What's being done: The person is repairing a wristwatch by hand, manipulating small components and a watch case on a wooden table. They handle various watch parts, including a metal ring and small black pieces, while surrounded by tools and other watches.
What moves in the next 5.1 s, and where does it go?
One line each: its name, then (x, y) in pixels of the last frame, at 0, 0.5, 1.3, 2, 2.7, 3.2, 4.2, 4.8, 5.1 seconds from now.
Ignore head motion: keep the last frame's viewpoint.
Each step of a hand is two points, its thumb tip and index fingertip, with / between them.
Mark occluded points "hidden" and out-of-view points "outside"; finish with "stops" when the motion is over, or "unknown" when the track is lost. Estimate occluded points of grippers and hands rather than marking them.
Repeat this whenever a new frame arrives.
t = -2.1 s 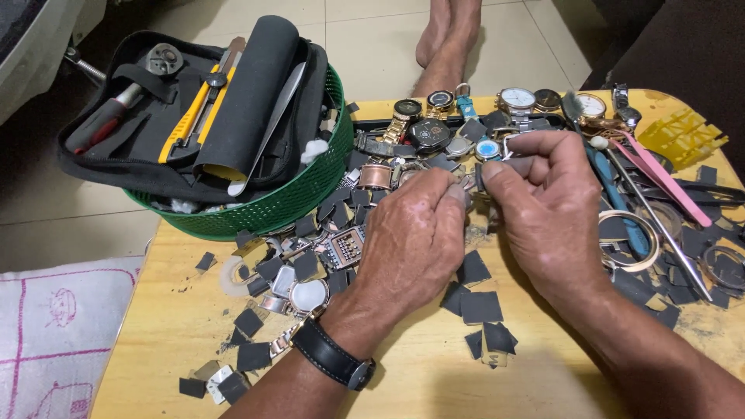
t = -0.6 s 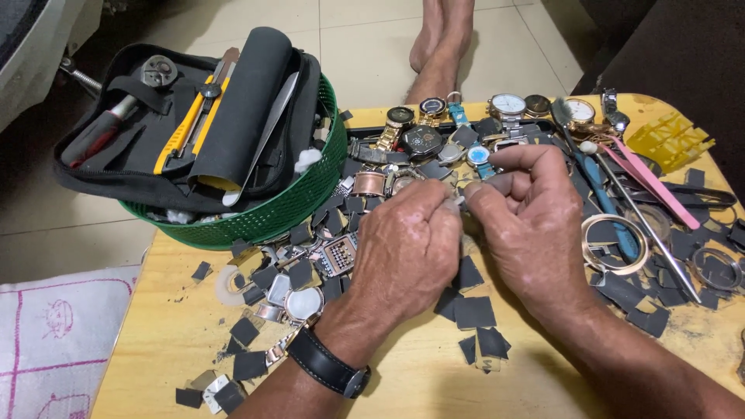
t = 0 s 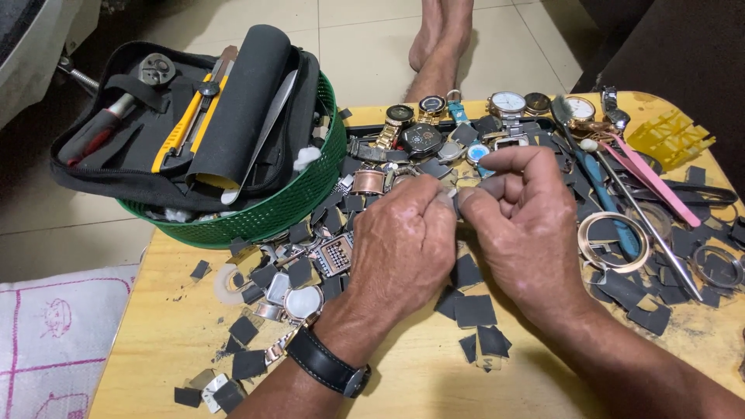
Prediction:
small dark sandpaper piece: (458, 203) (462, 196) (463, 194) (458, 195) (470, 185) (469, 187) (474, 170) (463, 180) (463, 182)
left hand: (437, 204)/(438, 221) (434, 198)/(440, 221) (434, 193)/(438, 219) (438, 196)/(436, 224) (446, 205)/(449, 219) (444, 206)/(451, 211) (442, 185)/(447, 205) (443, 193)/(455, 199) (443, 193)/(456, 195)
right hand: (473, 199)/(487, 161) (476, 191)/(494, 158) (480, 189)/(497, 154) (471, 191)/(489, 153) (481, 187)/(500, 147) (480, 189)/(502, 147) (468, 190)/(473, 151) (470, 184)/(471, 163) (472, 185)/(467, 171)

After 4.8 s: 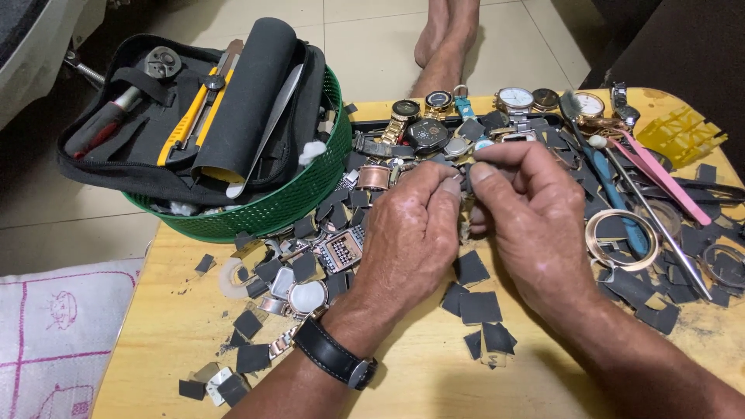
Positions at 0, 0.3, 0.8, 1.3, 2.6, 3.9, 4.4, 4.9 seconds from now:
left hand: (448, 191)/(459, 197) (448, 190)/(461, 193) (446, 191)/(460, 194) (453, 196)/(462, 210) (456, 197)/(461, 214) (454, 199)/(467, 196) (458, 201)/(472, 206) (451, 195)/(469, 210)
right hand: (475, 181)/(476, 160) (476, 182)/(472, 169) (474, 183)/(470, 169) (480, 178)/(474, 161) (483, 175)/(480, 159) (473, 175)/(467, 166) (476, 174)/(472, 163) (488, 169)/(486, 155)

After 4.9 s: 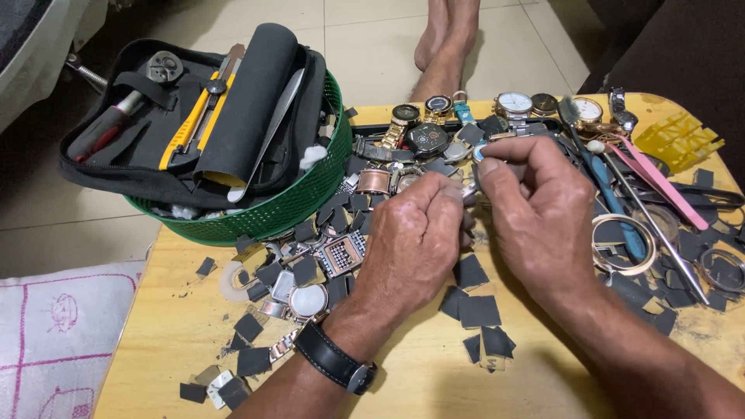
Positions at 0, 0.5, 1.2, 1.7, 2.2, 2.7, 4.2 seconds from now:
small silver metal watch part: (468, 192) (465, 191) (458, 190) (455, 188) (453, 173) (461, 183) (455, 192)
small dark sandpaper piece: (477, 175) (471, 175) (464, 179) (460, 178) (491, 199) (469, 205) (460, 198)
left hand: (450, 197)/(468, 212) (452, 196)/(461, 209) (444, 194)/(457, 204) (442, 192)/(453, 208) (444, 177)/(447, 198) (446, 190)/(455, 198) (443, 199)/(447, 216)
right hand: (487, 171)/(485, 157) (482, 175)/(478, 164) (473, 185)/(469, 170) (474, 184)/(467, 175) (499, 196)/(493, 178) (478, 202)/(474, 188) (469, 187)/(471, 182)

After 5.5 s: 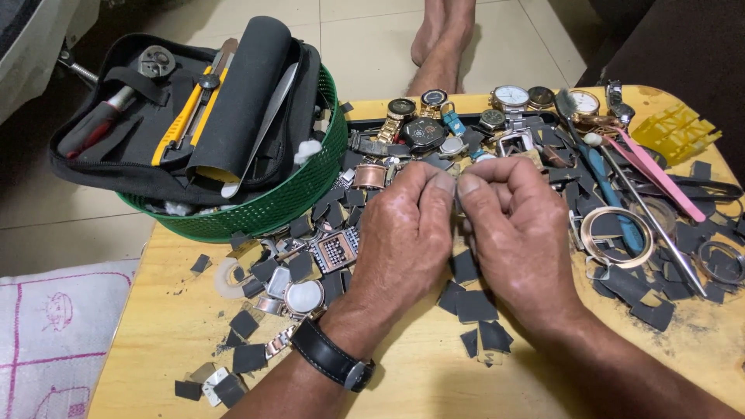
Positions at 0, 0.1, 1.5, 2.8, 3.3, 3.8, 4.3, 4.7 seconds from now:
small silver metal watch part: (455, 182) hidden hidden (479, 199) (475, 196) (476, 195) (479, 205) hidden
small dark sandpaper piece: (458, 194) (463, 193) (472, 188) (481, 180) (475, 179) (478, 180) (479, 185) (468, 192)
left hand: (448, 186)/(455, 202) (453, 186)/(457, 207) (462, 199)/(471, 210) (469, 202)/(474, 212) (464, 203)/(470, 205) (466, 203)/(475, 209) (466, 208)/(466, 229) (458, 204)/(460, 222)
right hand: (471, 185)/(469, 175) (473, 184)/(471, 172) (480, 179)/(477, 171) (487, 175)/(485, 165) (481, 175)/(477, 164) (486, 176)/(481, 167) (489, 176)/(486, 166) (476, 188)/(474, 179)

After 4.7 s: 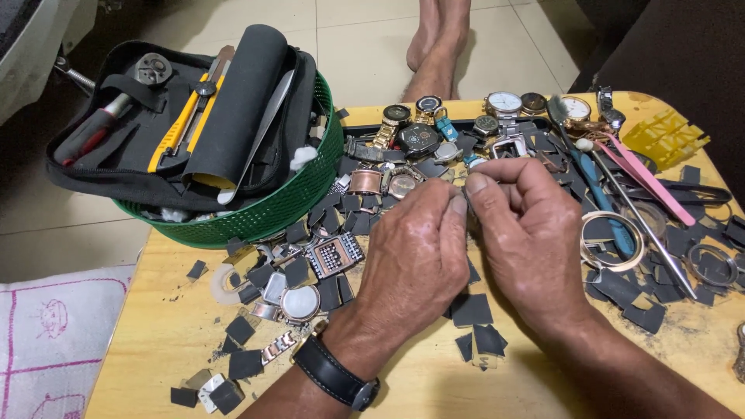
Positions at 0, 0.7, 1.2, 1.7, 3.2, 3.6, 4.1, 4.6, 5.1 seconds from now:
left hand: (457, 205)/(458, 222) (456, 211)/(453, 221) (457, 208)/(457, 221) (455, 209)/(454, 219) (452, 199)/(451, 219) (459, 209)/(458, 221) (454, 204)/(448, 224) (449, 194)/(449, 215) (447, 193)/(448, 211)

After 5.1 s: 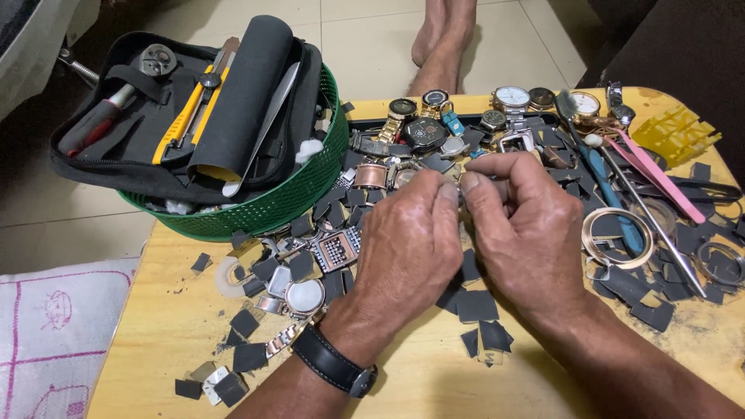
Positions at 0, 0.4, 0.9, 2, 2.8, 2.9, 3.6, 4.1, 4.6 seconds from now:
left hand: (448, 191)/(450, 209) (457, 195)/(456, 212) (455, 196)/(459, 209) (449, 205)/(455, 213) (450, 189)/(460, 192) (457, 194)/(466, 195) (456, 197)/(469, 190) (446, 199)/(465, 194) (446, 193)/(455, 203)
right hand: (472, 186)/(470, 174) (474, 174)/(475, 164) (476, 171)/(477, 161) (481, 179)/(491, 153) (472, 186)/(476, 174) (479, 176)/(483, 165) (479, 183)/(481, 171) (481, 181)/(494, 155) (479, 181)/(488, 160)

